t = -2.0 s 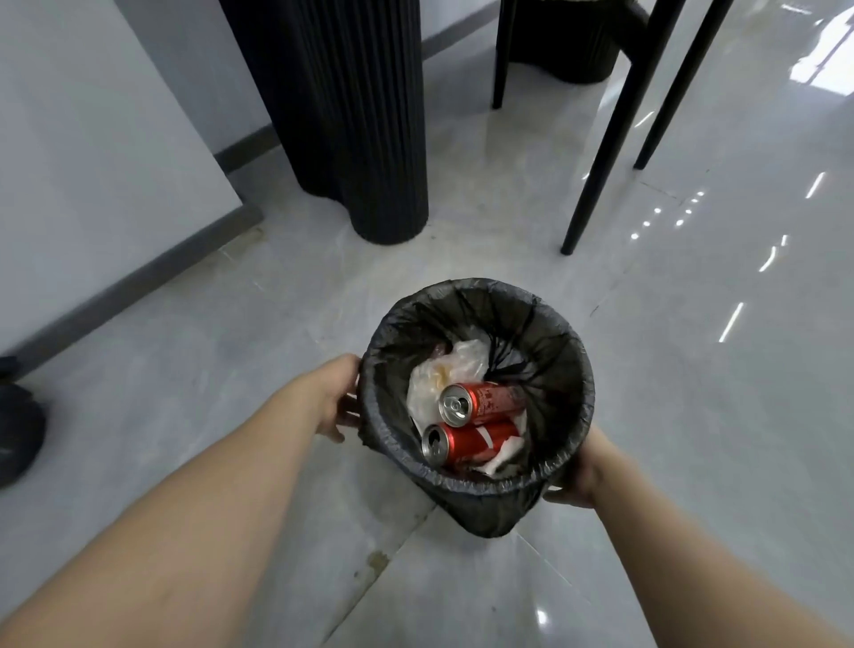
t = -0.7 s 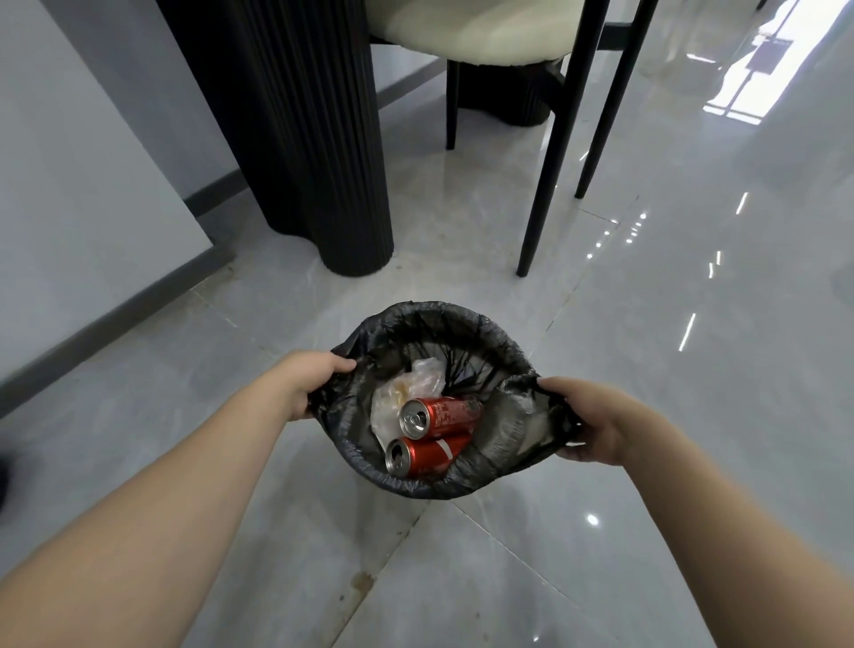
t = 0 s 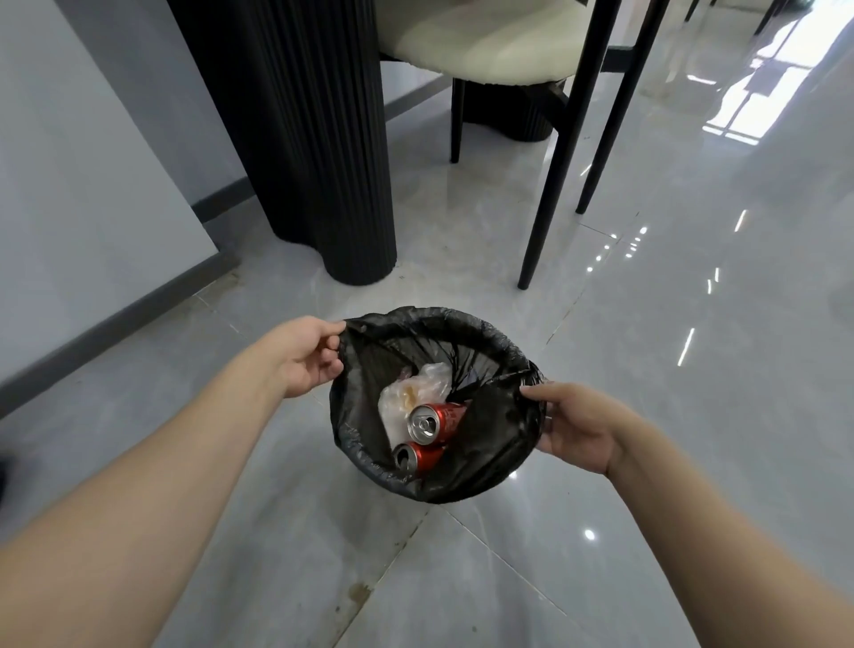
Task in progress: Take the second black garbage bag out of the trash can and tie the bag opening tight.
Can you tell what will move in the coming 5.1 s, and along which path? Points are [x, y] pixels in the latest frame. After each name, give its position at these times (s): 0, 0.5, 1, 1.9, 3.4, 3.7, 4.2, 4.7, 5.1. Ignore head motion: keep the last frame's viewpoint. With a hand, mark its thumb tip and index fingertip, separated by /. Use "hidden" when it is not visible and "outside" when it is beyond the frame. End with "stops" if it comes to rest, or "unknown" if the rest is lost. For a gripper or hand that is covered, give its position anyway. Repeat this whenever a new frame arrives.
black garbage bag with red cans: [436, 404] [440, 386] [426, 372] [644, 326] [594, 274] [611, 238] [719, 350] [587, 468] [579, 456]
left hand: [342, 331]/[339, 335] [345, 328]/[347, 328] [326, 298]/[344, 297] [634, 180]/[657, 172] [480, 157]/[498, 142] [493, 87]/[510, 74] [595, 182]/[621, 191] [457, 413]/[460, 418] [369, 435]/[374, 446]
right hand: [516, 398]/[507, 395] [528, 345]/[515, 332] [538, 300]/[528, 292] [846, 234]/[825, 248] [760, 182]/[734, 165] [806, 143]/[791, 114] outside [681, 391]/[695, 404] [774, 352]/[776, 372]

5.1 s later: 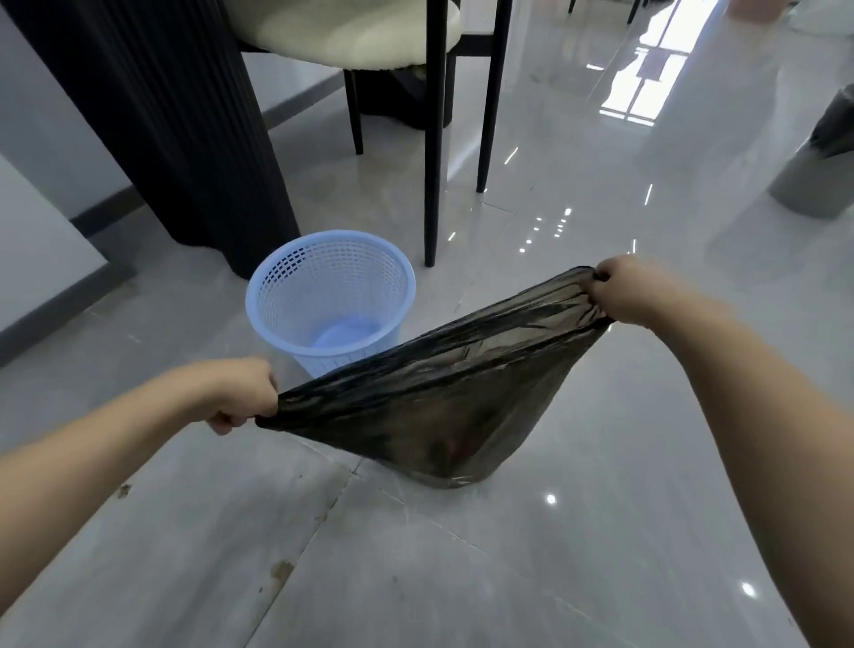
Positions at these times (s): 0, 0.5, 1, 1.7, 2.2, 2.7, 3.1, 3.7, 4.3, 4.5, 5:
black garbage bag with red cans: [447, 394] [415, 371] [401, 346] [407, 401] [400, 420] [389, 452] [404, 420] [426, 385] [438, 412] [438, 417] [430, 443]
left hand: [252, 408]/[260, 418] [280, 341]/[253, 338] [221, 216]/[220, 203] [366, 332]/[369, 343] [317, 396]/[315, 406] [300, 488]/[302, 514] [354, 402]/[332, 434] [369, 369]/[370, 361] [389, 464]/[393, 469] [402, 464]/[413, 466] [394, 412]/[383, 417]
right hand: [596, 281]/[598, 297] [619, 265]/[603, 262] [583, 260]/[568, 260] [423, 376]/[447, 257] [502, 376]/[513, 390] [448, 467]/[468, 497] [487, 366]/[493, 381] [505, 338]/[483, 322] [468, 363]/[476, 326] [451, 391]/[439, 356] [451, 425]/[409, 406]

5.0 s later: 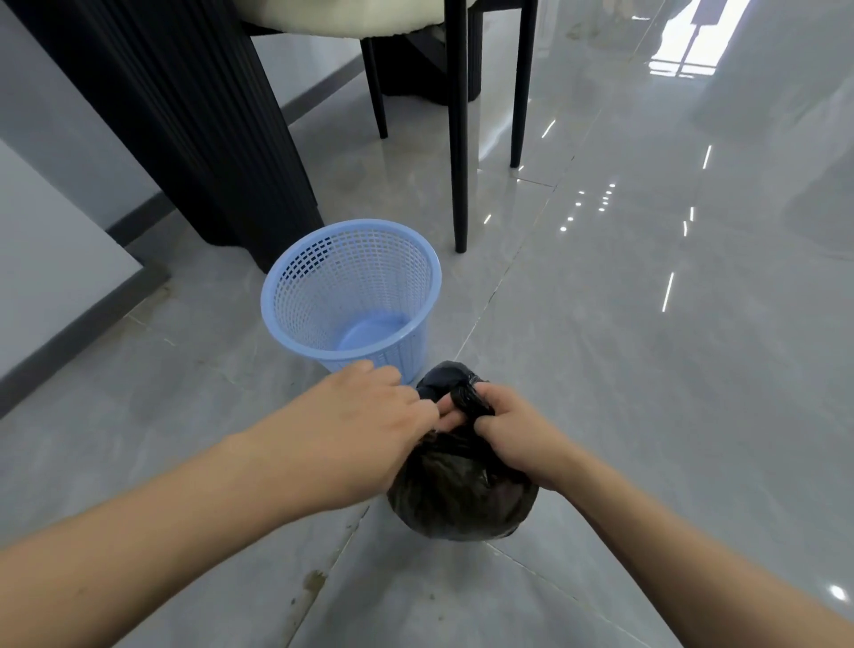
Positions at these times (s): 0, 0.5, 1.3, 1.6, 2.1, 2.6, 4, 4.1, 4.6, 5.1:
black garbage bag with red cans: [462, 461] [450, 453] [459, 436] [454, 481] [458, 474] [442, 460] [449, 463] [443, 459] [419, 467] [457, 460]
left hand: [416, 428]/[402, 437] [397, 383]/[360, 399] [412, 373]/[388, 392] [410, 365]/[397, 388] [419, 352]/[431, 366] [437, 360]/[438, 358] [361, 401]/[356, 421] [375, 368]/[388, 389] [353, 432]/[355, 416] [429, 415]/[413, 421]
right hand: [487, 435]/[438, 414] [505, 359]/[482, 328] [452, 422]/[421, 431] [429, 456]/[435, 474] [476, 401]/[472, 397] [463, 378]/[473, 386] [513, 393]/[535, 419] [498, 407]/[542, 440] [497, 409]/[533, 433] [481, 380]/[469, 373]

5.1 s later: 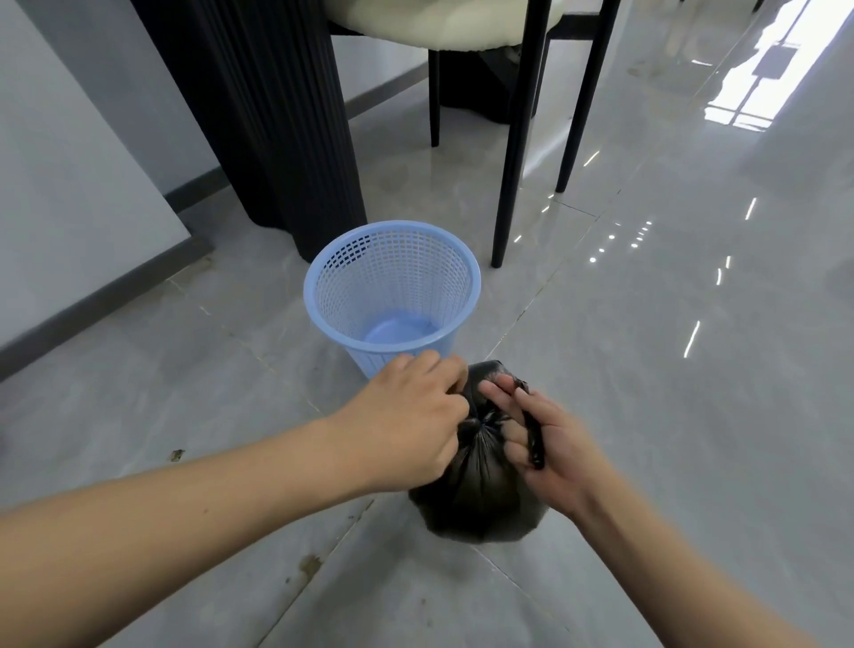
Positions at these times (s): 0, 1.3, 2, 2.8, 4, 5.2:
black garbage bag with red cans: [478, 468] [513, 474] [497, 473] [490, 454] [512, 464] [507, 453]
left hand: [459, 418]/[442, 422] [422, 373]/[417, 376] [439, 365]/[445, 372] [449, 366]/[453, 382] [427, 396]/[431, 389] [399, 423]/[380, 435]
right hand: [510, 393]/[499, 385] [481, 440]/[498, 442] [500, 427]/[512, 432] [525, 410]/[525, 420] [511, 400]/[513, 418] [556, 416]/[539, 405]

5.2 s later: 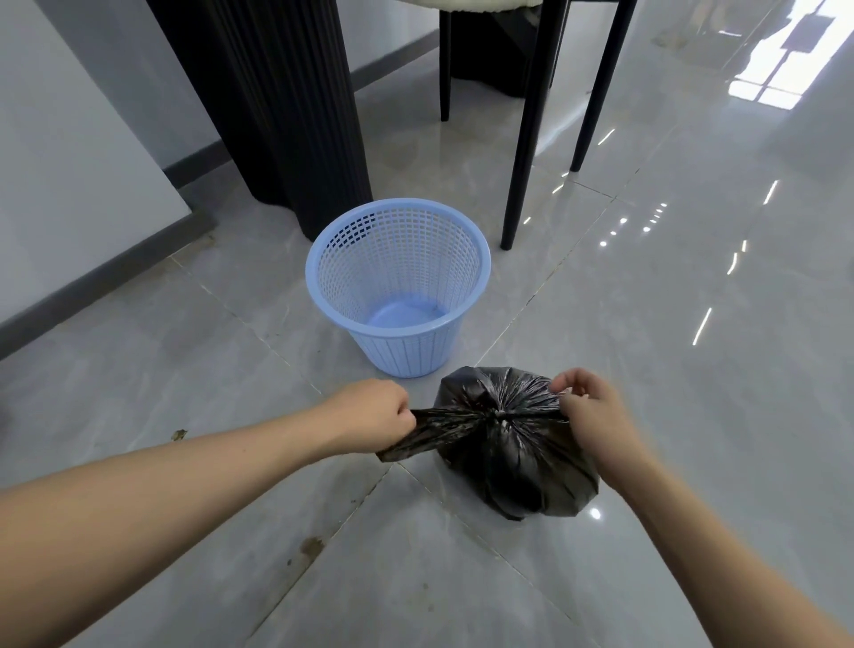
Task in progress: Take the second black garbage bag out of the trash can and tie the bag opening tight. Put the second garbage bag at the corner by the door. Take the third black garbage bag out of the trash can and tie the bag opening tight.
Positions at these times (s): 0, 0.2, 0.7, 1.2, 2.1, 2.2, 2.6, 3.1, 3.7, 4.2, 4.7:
black garbage bag with red cans: [514, 442] [515, 446] [503, 457] [185, 438] outside outside outside outside outside outside hidden
left hand: [403, 410]/[383, 421] [435, 425]/[441, 396] [447, 433]/[450, 429] [113, 397]/[113, 409] outside outside outside outside unknown
right hand: [567, 406]/[550, 394] [530, 428]/[518, 403] [509, 414]/[495, 410] [160, 366]/[159, 366] outside outside outside outside unknown

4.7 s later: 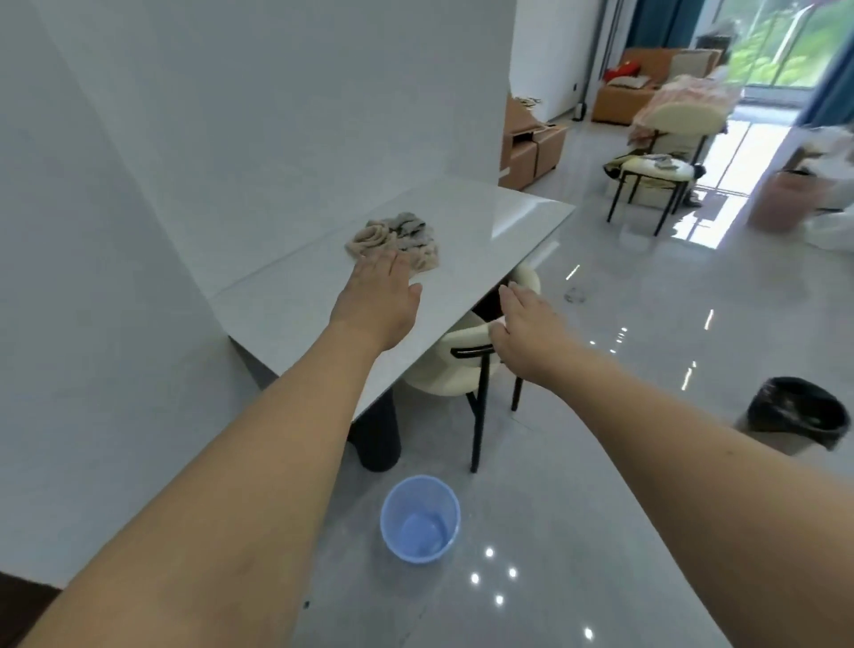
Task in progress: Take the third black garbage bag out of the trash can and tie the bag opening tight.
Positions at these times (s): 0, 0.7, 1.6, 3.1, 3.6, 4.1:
left hand: [413, 282]/[400, 251] outside outside [751, 391]/[746, 403] [763, 405]/[764, 408] [762, 408]/[764, 410]
right hand: [497, 318]/[506, 283] outside outside outside/[841, 440] [840, 439]/[835, 436] outside/[852, 426]

